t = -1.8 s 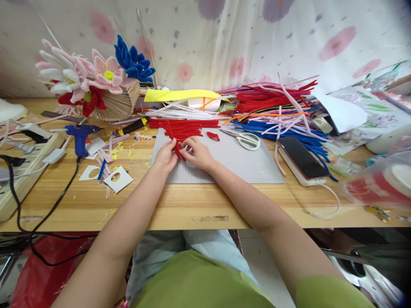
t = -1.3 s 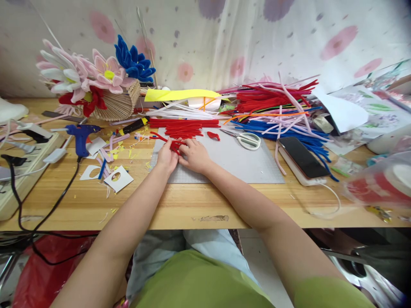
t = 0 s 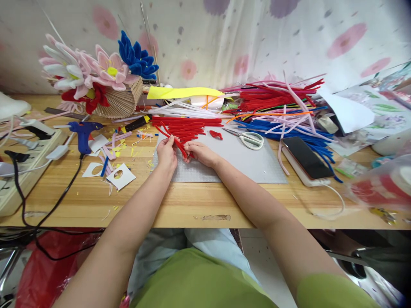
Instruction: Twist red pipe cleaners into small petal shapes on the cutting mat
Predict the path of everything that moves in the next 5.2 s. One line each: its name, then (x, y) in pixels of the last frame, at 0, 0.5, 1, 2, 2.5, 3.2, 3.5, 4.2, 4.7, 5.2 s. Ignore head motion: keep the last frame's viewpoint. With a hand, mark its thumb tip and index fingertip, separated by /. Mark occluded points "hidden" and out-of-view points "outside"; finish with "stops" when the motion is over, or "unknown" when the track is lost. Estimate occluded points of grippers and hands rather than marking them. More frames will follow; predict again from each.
red pipe cleaner petal: (180, 147) (185, 147) (184, 151) (184, 152) (183, 150) (188, 152) (188, 152) (186, 149) (187, 152) (190, 146)
left hand: (174, 134)/(173, 138) (181, 133)/(182, 138) (183, 136)/(179, 141) (186, 139)/(183, 143) (186, 146)/(187, 145) (195, 147)/(192, 150) (194, 144)/(193, 148) (188, 146)/(188, 144) (194, 144)/(192, 146) (192, 141)/(191, 144)
right hand: (186, 150)/(188, 151) (186, 145)/(188, 150) (182, 148)/(186, 149) (183, 150)/(187, 157) (190, 140)/(189, 141) (192, 136)/(198, 142) (191, 139)/(198, 144) (190, 144)/(190, 143) (191, 140)/(197, 142) (192, 137)/(197, 132)

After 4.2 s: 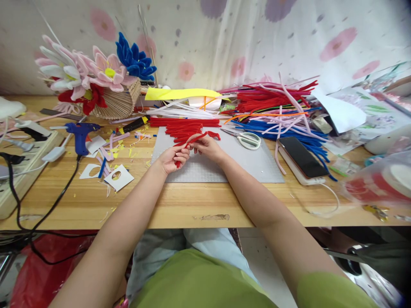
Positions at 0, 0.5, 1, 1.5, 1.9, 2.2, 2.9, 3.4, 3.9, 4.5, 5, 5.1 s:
red pipe cleaner petal: (184, 150) (185, 152) (188, 146) (185, 150) (187, 147) (190, 145) (182, 152) (181, 152) (182, 152) (185, 154) (194, 149) (194, 148)
left hand: (186, 147)/(186, 145) (192, 144)/(190, 147) (190, 142)/(190, 145) (188, 144)/(189, 145) (193, 146)/(191, 149) (192, 144)/(193, 145) (185, 136)/(181, 143) (179, 134)/(177, 140) (180, 134)/(177, 141) (170, 130)/(168, 126) (183, 144)/(187, 143) (186, 146)/(189, 144)
right hand: (188, 144)/(188, 144) (189, 140)/(195, 142) (190, 138)/(195, 133) (189, 139)/(193, 143) (192, 142)/(194, 145) (193, 139)/(194, 143) (184, 139)/(189, 138) (178, 146)/(181, 148) (177, 149)/(185, 151) (179, 152)/(186, 155) (191, 151)/(193, 153) (191, 149)/(192, 151)

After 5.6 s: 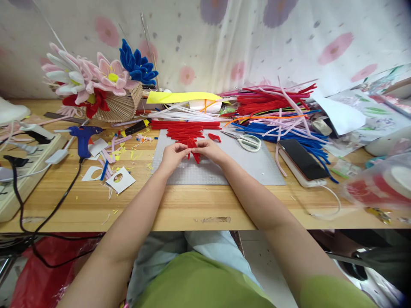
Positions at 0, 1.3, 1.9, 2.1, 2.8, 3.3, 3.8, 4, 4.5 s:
red pipe cleaner petal: (194, 151) (187, 157) (190, 151) (191, 151) (191, 153) (192, 152) (192, 152) (192, 152) (189, 148)
left hand: (193, 149)/(189, 149) (186, 144)/(182, 145) (184, 137)/(185, 139) (186, 138)/(186, 139) (188, 138)/(186, 143) (187, 139)/(188, 140) (189, 136)/(187, 143) (187, 137)/(185, 142) (185, 138)/(184, 139)
right hand: (191, 151)/(195, 153) (183, 154)/(190, 159) (184, 148)/(185, 152) (185, 144)/(186, 150) (185, 144)/(185, 151) (184, 146)/(184, 150) (184, 146)/(186, 151) (184, 147)/(185, 150) (185, 144)/(189, 151)

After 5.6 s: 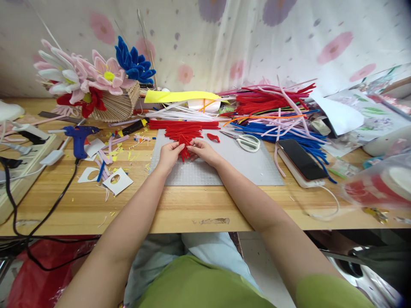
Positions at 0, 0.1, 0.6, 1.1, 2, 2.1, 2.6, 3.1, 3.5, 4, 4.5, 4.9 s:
red pipe cleaner petal: (184, 151) (184, 151) (185, 151) (188, 153) (190, 148) (190, 148) (194, 144) (193, 145) stops
left hand: (189, 143)/(187, 144) (188, 143)/(187, 144) (189, 141)/(189, 143) (193, 146)/(194, 146) (193, 149)/(193, 147) (193, 149)/(192, 145) (194, 154)/(189, 146) (186, 145)/(180, 140) (187, 144)/(189, 147) (187, 147)/(191, 147) (190, 149)/(194, 147) (194, 150)/(196, 151)
right hand: (184, 147)/(190, 149) (184, 147)/(189, 148) (180, 152)/(186, 157) (188, 142)/(189, 148) (188, 144)/(192, 149) (188, 145)/(190, 150) (191, 139)/(195, 145) (189, 144)/(196, 149) (186, 143)/(195, 149) (187, 142)/(194, 150) (190, 144)/(190, 147) (188, 147)/(192, 151)

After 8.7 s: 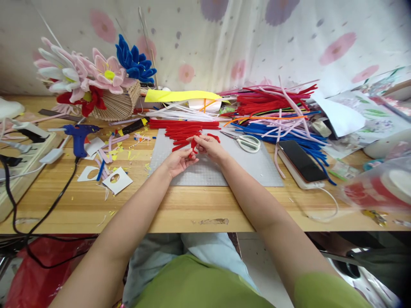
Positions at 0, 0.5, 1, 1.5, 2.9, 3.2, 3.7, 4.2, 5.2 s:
right hand: (193, 138)/(192, 144) (190, 142)/(196, 146) (188, 143)/(197, 148) (190, 143)/(196, 146) (189, 145)/(195, 147) (190, 138)/(199, 145) (190, 139)/(199, 146) (189, 142)/(191, 146) (191, 139)/(192, 143)

